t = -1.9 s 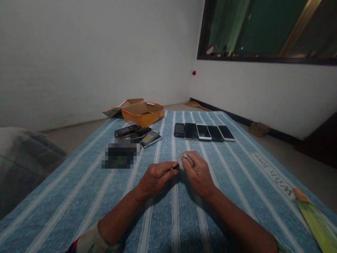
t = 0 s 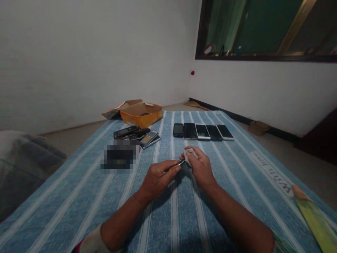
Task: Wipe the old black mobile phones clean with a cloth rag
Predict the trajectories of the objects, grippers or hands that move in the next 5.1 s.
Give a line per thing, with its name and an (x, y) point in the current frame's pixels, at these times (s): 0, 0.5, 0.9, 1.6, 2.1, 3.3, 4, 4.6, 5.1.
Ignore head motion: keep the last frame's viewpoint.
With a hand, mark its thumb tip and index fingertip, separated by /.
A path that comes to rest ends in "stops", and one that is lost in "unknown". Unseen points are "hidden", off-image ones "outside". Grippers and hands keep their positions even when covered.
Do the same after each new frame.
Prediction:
black mobile phone: (181, 163) (180, 164) (180, 163) (172, 172) (162, 187) (170, 177) stops
white cloth rag: (188, 156) (188, 157) (188, 157) (181, 164) (166, 178) (174, 167) (169, 175) hidden hidden
left hand: (179, 168)/(183, 166) (179, 169)/(184, 164) (178, 168)/(184, 163) (174, 177)/(180, 168) (164, 192)/(169, 187) (166, 183)/(170, 184) stops
right hand: (186, 153)/(183, 151) (186, 153)/(185, 150) (186, 153)/(184, 150) (180, 163)/(177, 155) (167, 175)/(163, 179) (175, 167)/(171, 163) (172, 173)/(167, 172) (169, 179)/(166, 182) (170, 176)/(167, 177)

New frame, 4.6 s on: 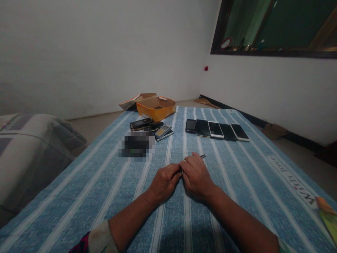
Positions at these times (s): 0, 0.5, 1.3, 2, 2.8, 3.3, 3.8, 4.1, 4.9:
black mobile phone: (182, 170) (182, 170) (185, 167) (186, 166) (185, 166) (182, 168) (183, 169) (184, 169) (193, 167)
left hand: (180, 173)/(183, 176) (180, 173)/(182, 177) (179, 173)/(182, 175) (179, 173)/(183, 173) (179, 172)/(183, 173) (179, 172)/(183, 174) (179, 174)/(183, 173) (183, 173)/(188, 167) (182, 169)/(187, 170)
right hand: (183, 170)/(179, 173) (184, 168)/(180, 169) (190, 162)/(187, 163) (193, 159)/(189, 158) (193, 160)/(187, 158) (185, 168)/(177, 163) (187, 164)/(180, 162) (187, 164)/(182, 167) (203, 143)/(203, 147)

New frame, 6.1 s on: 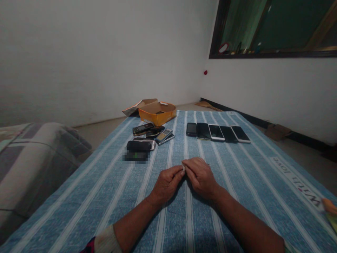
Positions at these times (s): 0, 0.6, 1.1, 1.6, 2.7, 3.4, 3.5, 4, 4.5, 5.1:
black mobile phone: (185, 173) (186, 173) (187, 171) (185, 171) (180, 175) (180, 180) stops
white cloth rag: (184, 168) (186, 168) (189, 168) (184, 167) (179, 168) (177, 172) (177, 172) (179, 174) (179, 173) (178, 172)
left hand: (184, 172)/(188, 175) (184, 171)/(189, 172) (184, 170)/(188, 171) (183, 170)/(187, 170) (180, 172)/(184, 170) (180, 176)/(184, 176) (179, 175)/(183, 175) (181, 177)/(184, 181) (181, 176)/(183, 179) (181, 175)/(184, 176)
right hand: (187, 168)/(181, 167) (191, 171)/(185, 170) (194, 172)/(187, 171) (187, 173)/(182, 173) (184, 175)/(176, 171) (188, 178)/(178, 173) (186, 178)/(177, 172) (184, 179)/(177, 175) stops

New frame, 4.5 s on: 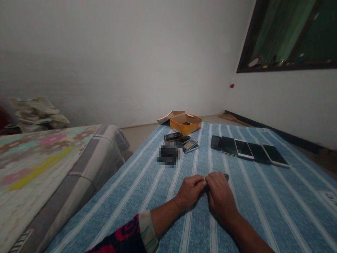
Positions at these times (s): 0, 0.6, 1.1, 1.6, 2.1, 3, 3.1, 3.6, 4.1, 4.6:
black mobile phone: (206, 187) (206, 186) (205, 182) (209, 181) (211, 180) (211, 180) (210, 181) (212, 180) stops
white cloth rag: (205, 179) (205, 178) (203, 176) hidden hidden hidden hidden hidden (225, 177) (221, 170)
left hand: (208, 182)/(209, 186) (208, 181)/(209, 184) (207, 178)/(209, 181) (208, 179)/(208, 180) (207, 178)/(208, 180) (207, 179)/(207, 180) (207, 180)/(208, 180) (207, 178)/(207, 179) (207, 179)/(207, 178) (209, 180)/(211, 179)
right hand: (210, 186)/(202, 180) (209, 184)/(202, 179) (209, 182)/(201, 177) (217, 180)/(209, 174) (221, 178)/(212, 173) (221, 176)/(213, 173) (218, 178)/(210, 175) (222, 177)/(212, 172) (225, 170)/(219, 166) (227, 173)/(216, 167)

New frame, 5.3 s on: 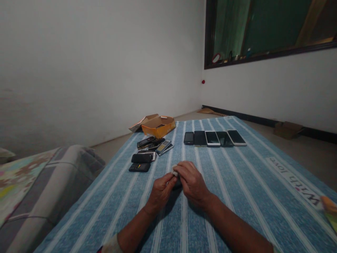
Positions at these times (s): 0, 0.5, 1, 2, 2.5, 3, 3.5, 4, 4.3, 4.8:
white cloth rag: (175, 174) (179, 172) (173, 172) (183, 178) (181, 180) (182, 181) (179, 183) stops
left hand: (178, 178)/(180, 182) (178, 177)/(181, 177) (176, 180)/(180, 182) (176, 177)/(181, 171) (175, 178)/(180, 173) (174, 178)/(179, 172) (171, 181)/(177, 175) stops
right hand: (180, 174)/(170, 172) (184, 171)/(174, 169) (179, 178)/(169, 174) (186, 169)/(178, 166) (184, 172)/(175, 168) (184, 169)/(177, 165) (180, 170)/(175, 166) stops

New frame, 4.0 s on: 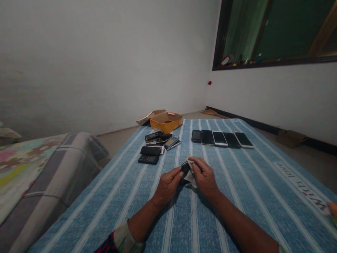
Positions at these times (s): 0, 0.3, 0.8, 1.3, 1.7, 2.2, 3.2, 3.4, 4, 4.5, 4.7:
black mobile phone: (185, 171) (184, 171) (184, 171) (184, 170) (184, 170) (184, 170) (184, 169) (183, 169) (183, 169) (184, 178) (185, 177)
white cloth rag: (191, 176) (190, 175) (190, 176) (190, 175) (189, 175) (188, 175) (188, 175) (187, 175) (188, 174) (181, 163) (182, 165)
left hand: (183, 173)/(188, 168) (183, 173)/(188, 167) (182, 173)/(188, 167) (182, 173)/(188, 167) (182, 173)/(187, 167) (181, 173)/(187, 168) (182, 173)/(187, 167) (181, 173)/(187, 167) (181, 172)/(186, 168) (182, 174)/(185, 174) (183, 174)/(186, 177)
right hand: (193, 165)/(187, 160) (193, 164)/(187, 160) (192, 164)/(186, 160) (192, 164)/(186, 160) (192, 164)/(186, 160) (191, 164)/(186, 160) (191, 164)/(185, 160) (191, 164)/(185, 160) (191, 162)/(186, 159) (184, 170)/(175, 164) (184, 169)/(176, 166)

